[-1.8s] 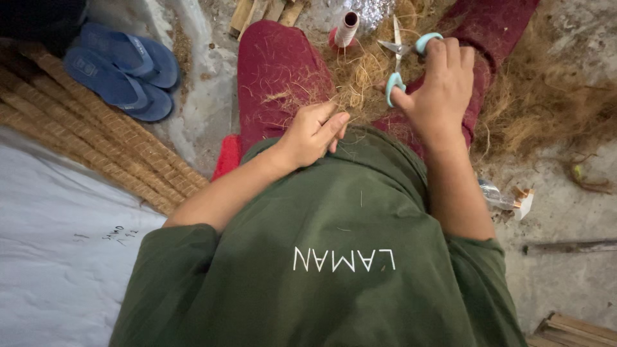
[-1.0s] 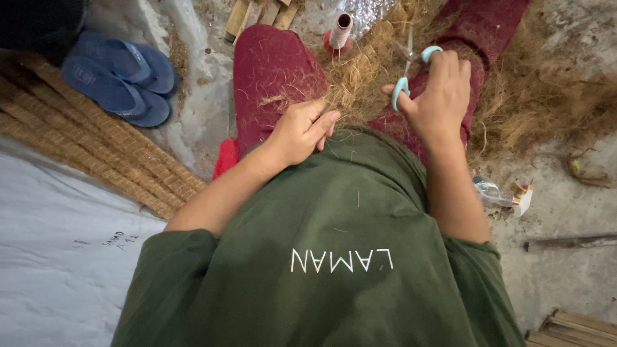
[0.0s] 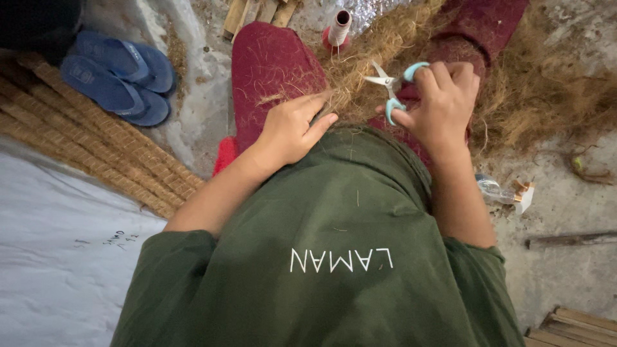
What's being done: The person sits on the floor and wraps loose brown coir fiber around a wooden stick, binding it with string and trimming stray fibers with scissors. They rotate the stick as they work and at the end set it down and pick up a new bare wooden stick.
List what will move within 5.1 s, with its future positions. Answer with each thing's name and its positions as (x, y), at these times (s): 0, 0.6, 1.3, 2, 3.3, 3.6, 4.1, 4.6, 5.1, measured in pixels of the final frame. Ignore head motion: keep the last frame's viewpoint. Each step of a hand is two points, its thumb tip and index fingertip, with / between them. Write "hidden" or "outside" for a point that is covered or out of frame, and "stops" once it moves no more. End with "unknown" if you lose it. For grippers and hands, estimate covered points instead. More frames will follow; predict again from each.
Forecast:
scissors with light blue handles: (390, 83) (390, 83) (386, 90) (392, 95) (389, 79) (404, 80) (394, 74) (411, 74) (410, 68)
left hand: (334, 118)/(330, 94) (323, 107)/(324, 125) (325, 110)/(326, 128) (325, 109)/(326, 126) (330, 119)/(325, 137) (330, 117)/(324, 135) (333, 123)/(320, 140) (331, 121)/(319, 133) (332, 124)/(320, 129)
right hand: (376, 108)/(420, 84) (371, 103)/(419, 71) (381, 102)/(412, 86) (381, 102)/(409, 97) (379, 98)/(419, 80) (392, 98)/(420, 90) (381, 102)/(426, 77) (392, 98)/(436, 80) (390, 93)/(435, 73)

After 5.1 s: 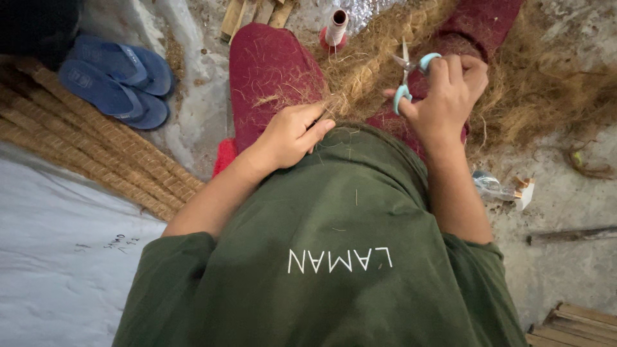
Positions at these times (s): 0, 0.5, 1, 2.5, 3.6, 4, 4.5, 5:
scissors with light blue handles: (408, 67) (411, 76) (410, 70) (407, 79) (416, 69) (404, 68) (430, 72) (425, 69)
coir-wrapped wooden stick: (368, 69) (368, 71) (368, 64) (370, 52) (375, 61) (378, 64) (378, 57) (378, 58)
left hand: (331, 123)/(319, 129) (330, 125)/(330, 100) (329, 121)/(330, 95) (328, 120)/(318, 79) (325, 121)/(321, 82) (321, 123)/(323, 86) (324, 124)/(317, 83) (325, 125)/(318, 86)
right hand: (388, 91)/(433, 71) (391, 93)/(425, 90) (386, 94)/(426, 78) (390, 106)/(431, 82) (396, 98)/(441, 81) (398, 97)/(430, 83) (401, 98)/(444, 89) (397, 99)/(443, 82)

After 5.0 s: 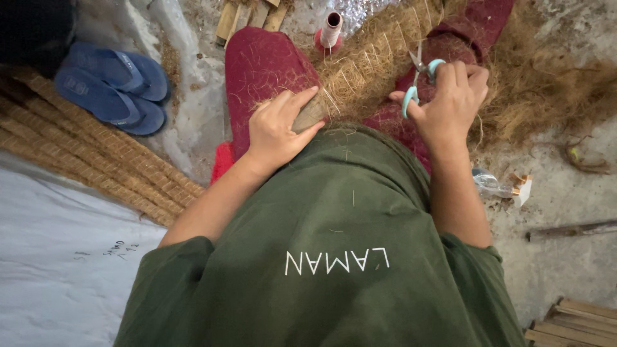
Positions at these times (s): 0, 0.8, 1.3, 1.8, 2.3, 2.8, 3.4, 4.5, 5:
scissors with light blue handles: (420, 68) (417, 72) (438, 53) (474, 63) (461, 65) (472, 58) (469, 56) (360, 131) (364, 126)
coir-wrapped wooden stick: (372, 60) (372, 61) (384, 62) (404, 67) (400, 65) (403, 70) (399, 71) (361, 42) (374, 55)
left hand: (322, 127)/(314, 88) (318, 126)/(311, 87) (328, 126)/(323, 85) (299, 71)/(296, 67) (333, 134)/(333, 78) (302, 74)/(320, 67) (324, 147)/(325, 135) (332, 124)/(333, 105) (338, 136)/(335, 115)
right hand: (393, 99)/(438, 82) (407, 91)/(436, 92) (401, 65)/(409, 55) (427, 61)/(449, 62) (410, 70)/(440, 55) (417, 69)/(439, 67) (416, 68)/(436, 68) (383, 162)/(360, 160) (393, 154)/(361, 155)

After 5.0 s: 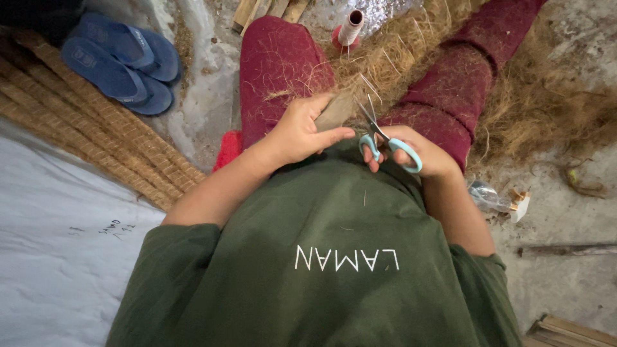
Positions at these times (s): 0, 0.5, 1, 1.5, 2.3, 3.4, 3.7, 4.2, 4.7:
scissors with light blue handles: (375, 128) (377, 126) (372, 138) (373, 134) (363, 128) (376, 128) (376, 129) (377, 142) (375, 137)
coir-wrapped wooden stick: (393, 58) (403, 67) (397, 57) (401, 63) (394, 56) (396, 59) (404, 71) (397, 66) (396, 62)
left hand: (349, 136)/(348, 114) (352, 135)/(343, 115) (346, 122)/(344, 100) (343, 115)/(348, 84) (334, 114)/(338, 83) (346, 136)/(350, 123) (346, 143)/(352, 128) (344, 139)/(349, 126) (344, 141)/(348, 125)
right hand: (402, 159)/(368, 157) (405, 158)/(373, 157) (386, 176)/(374, 166) (397, 171)/(363, 162) (368, 149)/(369, 163) (419, 154)/(363, 159) (410, 155)/(369, 158) (401, 181)/(376, 167) (410, 168)/(370, 164)

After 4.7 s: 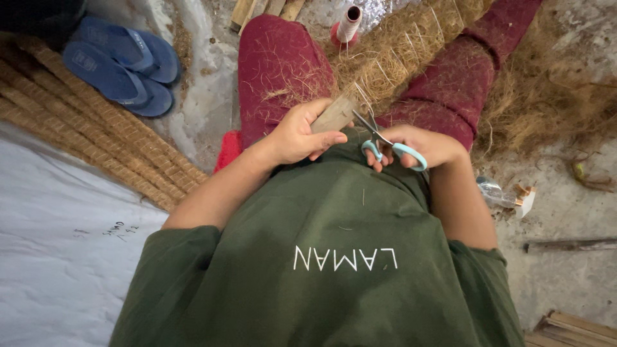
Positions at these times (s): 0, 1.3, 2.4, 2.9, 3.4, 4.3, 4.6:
scissors with light blue handles: (376, 134) (371, 131) (374, 126) (371, 126) (372, 124) (360, 111) (362, 113)
left hand: (344, 139)/(348, 123) (347, 139)/(344, 117) (329, 109)/(327, 79) (325, 109)/(324, 81) (322, 108)/(321, 77) stops
right hand: (411, 165)/(371, 161) (397, 164)/(367, 159) (386, 164)/(369, 153) (387, 158)/(366, 154) (399, 152)/(365, 157) (371, 130)/(355, 144) (368, 141)/(365, 145)

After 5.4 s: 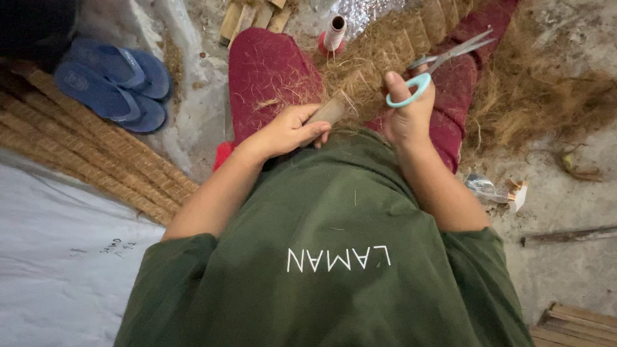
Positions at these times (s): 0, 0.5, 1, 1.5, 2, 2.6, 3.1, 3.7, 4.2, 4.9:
scissors with light blue handles: (438, 61) (404, 84) (368, 106) (377, 111) (365, 112) (376, 107) (377, 104) (378, 101) (396, 95) (393, 86)
coir-wrapped wooden stick: (388, 60) (369, 52) (363, 56) (363, 57) (362, 58) (362, 59) (366, 63) stops
left hand: (331, 124)/(331, 128) (329, 108)/(337, 102) (330, 112)/(334, 120) (328, 113)/(335, 124) (328, 113)/(335, 124) (327, 115)/(333, 127) (330, 118)/(335, 131) stops
right hand: (389, 74)/(407, 59) (374, 107)/(394, 70) (351, 124)/(389, 90) (359, 128)/(392, 104) (349, 129)/(382, 103) (357, 122)/(393, 99) (370, 106)/(396, 103) (363, 101)/(403, 95) (368, 108)/(412, 73) (369, 89)/(406, 85)

